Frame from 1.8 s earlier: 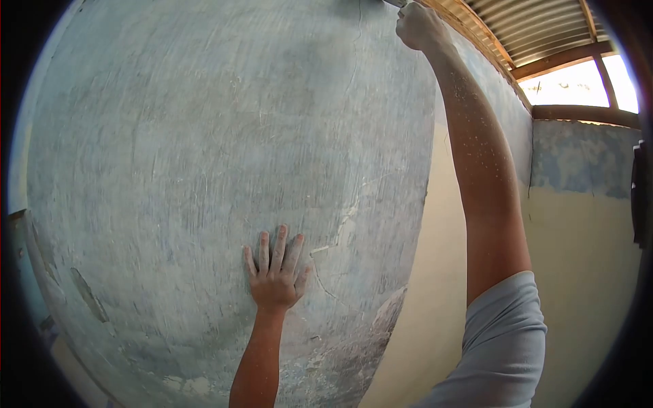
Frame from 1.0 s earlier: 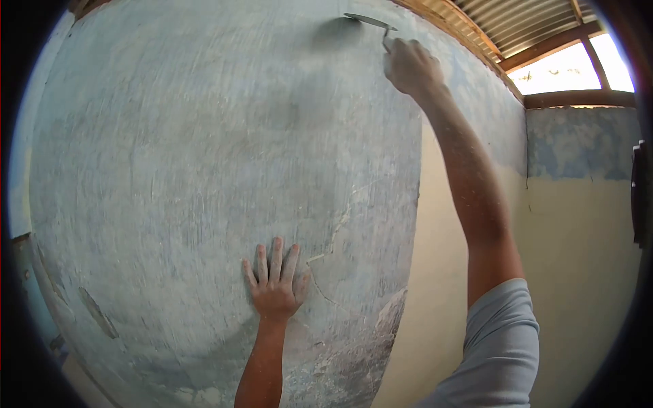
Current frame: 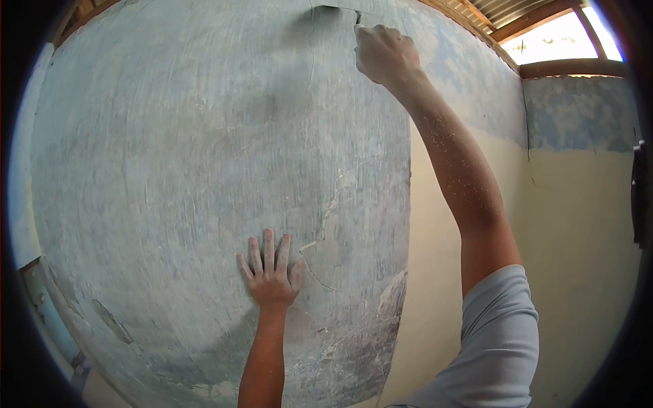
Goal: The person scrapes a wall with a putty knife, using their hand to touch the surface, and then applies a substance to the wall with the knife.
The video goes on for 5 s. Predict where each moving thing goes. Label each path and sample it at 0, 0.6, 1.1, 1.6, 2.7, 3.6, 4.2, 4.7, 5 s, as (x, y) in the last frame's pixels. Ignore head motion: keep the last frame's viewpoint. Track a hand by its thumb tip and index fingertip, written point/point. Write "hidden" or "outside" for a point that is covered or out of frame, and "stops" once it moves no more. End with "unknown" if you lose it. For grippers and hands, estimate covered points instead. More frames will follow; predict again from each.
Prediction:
metal trowel with wooden handle: (347, 10) (345, 9) (348, 8) (347, 9) (354, 6) (339, 2) outside (346, 2) (335, 2)
right hand: (369, 48)/(365, 45) (352, 39)/(354, 33) (359, 41)/(357, 37) (362, 37)/(360, 29) (362, 27)/(360, 21) (360, 37)/(357, 31) (357, 12)/(356, 12) (358, 29)/(355, 26) (351, 43)/(351, 33)

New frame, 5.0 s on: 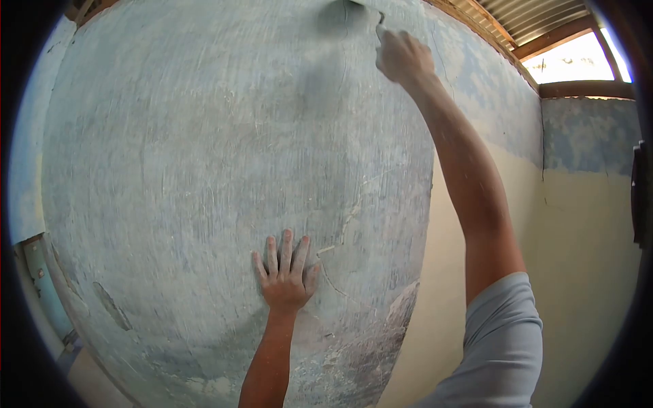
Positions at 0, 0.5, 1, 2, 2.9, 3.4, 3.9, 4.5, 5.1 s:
metal trowel with wooden handle: (371, 8) (362, 5) (372, 1) outside outside outside outside outside outside
right hand: (386, 50)/(385, 40) (371, 46)/(369, 36) (380, 32)/(379, 25) (386, 19)/(388, 18) (384, 9)/(384, 4) (390, 6)/(392, 7) (386, 2)/(387, 0) (383, 11)/(382, 5) (375, 7)/(377, 9)

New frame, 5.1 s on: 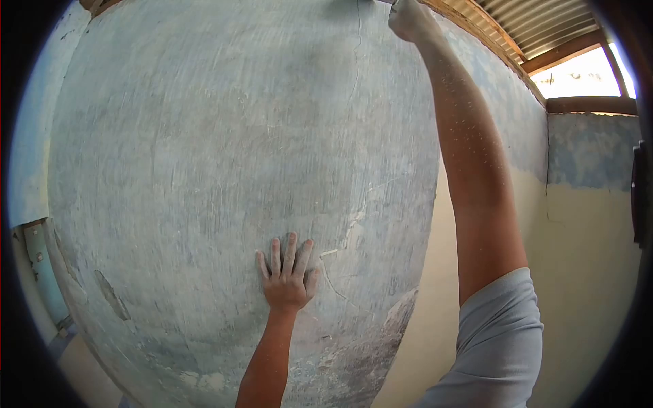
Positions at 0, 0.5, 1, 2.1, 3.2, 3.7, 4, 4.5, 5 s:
metal trowel with wooden handle: (389, 2) (391, 4) (398, 10) (391, 13) (396, 16) (389, 41) (398, 17) (398, 14) (418, 32)
right hand: (388, 18)/(391, 20) (405, 28)/(407, 25) (407, 30)/(410, 31) (402, 40)/(405, 35) (399, 42)/(401, 33) (398, 86)/(393, 87) (399, 39)/(396, 33) (412, 49)/(410, 42) (434, 64)/(429, 52)

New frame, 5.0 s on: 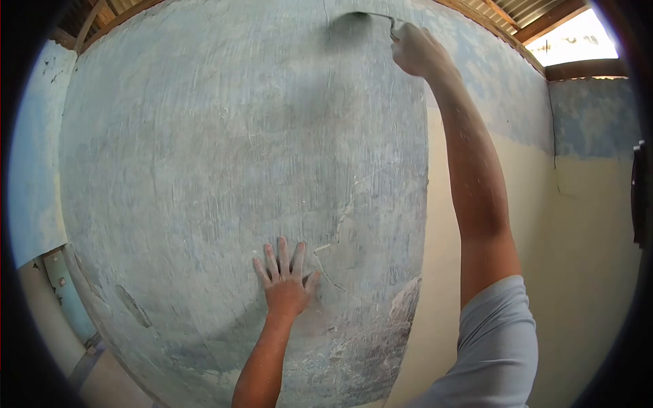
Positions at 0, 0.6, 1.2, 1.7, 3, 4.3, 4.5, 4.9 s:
metal trowel with wooden handle: (382, 16) (402, 13) (419, 25) (440, 339) (452, 370) (412, 329) (441, 204) (446, 19)
left hand: (316, 275)/(299, 245) (322, 280)/(301, 252) (327, 315)/(300, 293) (322, 383)/(312, 371) outside (370, 373)/(352, 361) (371, 304)/(361, 287) (356, 264)/(354, 234)
right hand: (403, 47)/(398, 35) (411, 40)/(407, 35) (428, 62)/(425, 56) (443, 327)/(444, 326) (477, 374)/(483, 370) (454, 348)/(448, 339) (483, 251)/(481, 233) (463, 49)/(458, 42)

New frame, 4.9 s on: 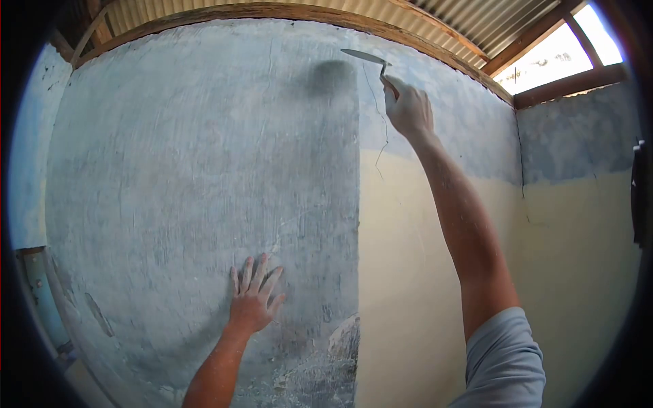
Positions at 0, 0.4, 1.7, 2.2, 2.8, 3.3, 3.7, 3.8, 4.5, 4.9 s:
metal trowel with wooden handle: (371, 58) (349, 45) (345, 44) (347, 40) (351, 34) (347, 42) (351, 34) (347, 45) (352, 41) (349, 47)
left hand: (282, 298)/(280, 270) (292, 328)/(287, 306) (291, 342)/(291, 327) (295, 343)/(290, 326) (301, 345)/(294, 330) stops
right hand: (388, 87)/(386, 80) (366, 65)/(365, 61) (366, 52)/(367, 49) (365, 54)/(366, 48) (362, 40)/(362, 37) (359, 58)/(359, 49) (358, 38)/(359, 33) (367, 60)/(368, 54) (359, 48)/(360, 42) (365, 54)/(365, 47)

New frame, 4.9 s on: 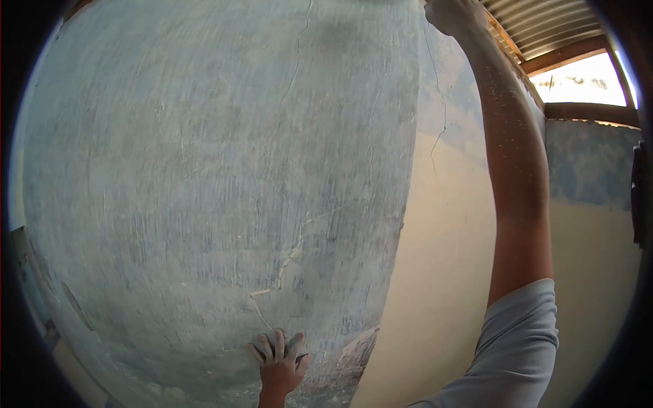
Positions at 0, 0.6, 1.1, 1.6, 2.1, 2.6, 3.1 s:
metal trowel with wooden handle: (423, 3) (424, 7) (424, 11) outside (419, 3) outside outside
right hand: (444, 17)/(443, 10) (433, 27)/(431, 23) (430, 47)/(426, 43) (424, 24)/(423, 27) (429, 40)/(425, 41) (424, 31)/(420, 32) (427, 14)/(426, 10)

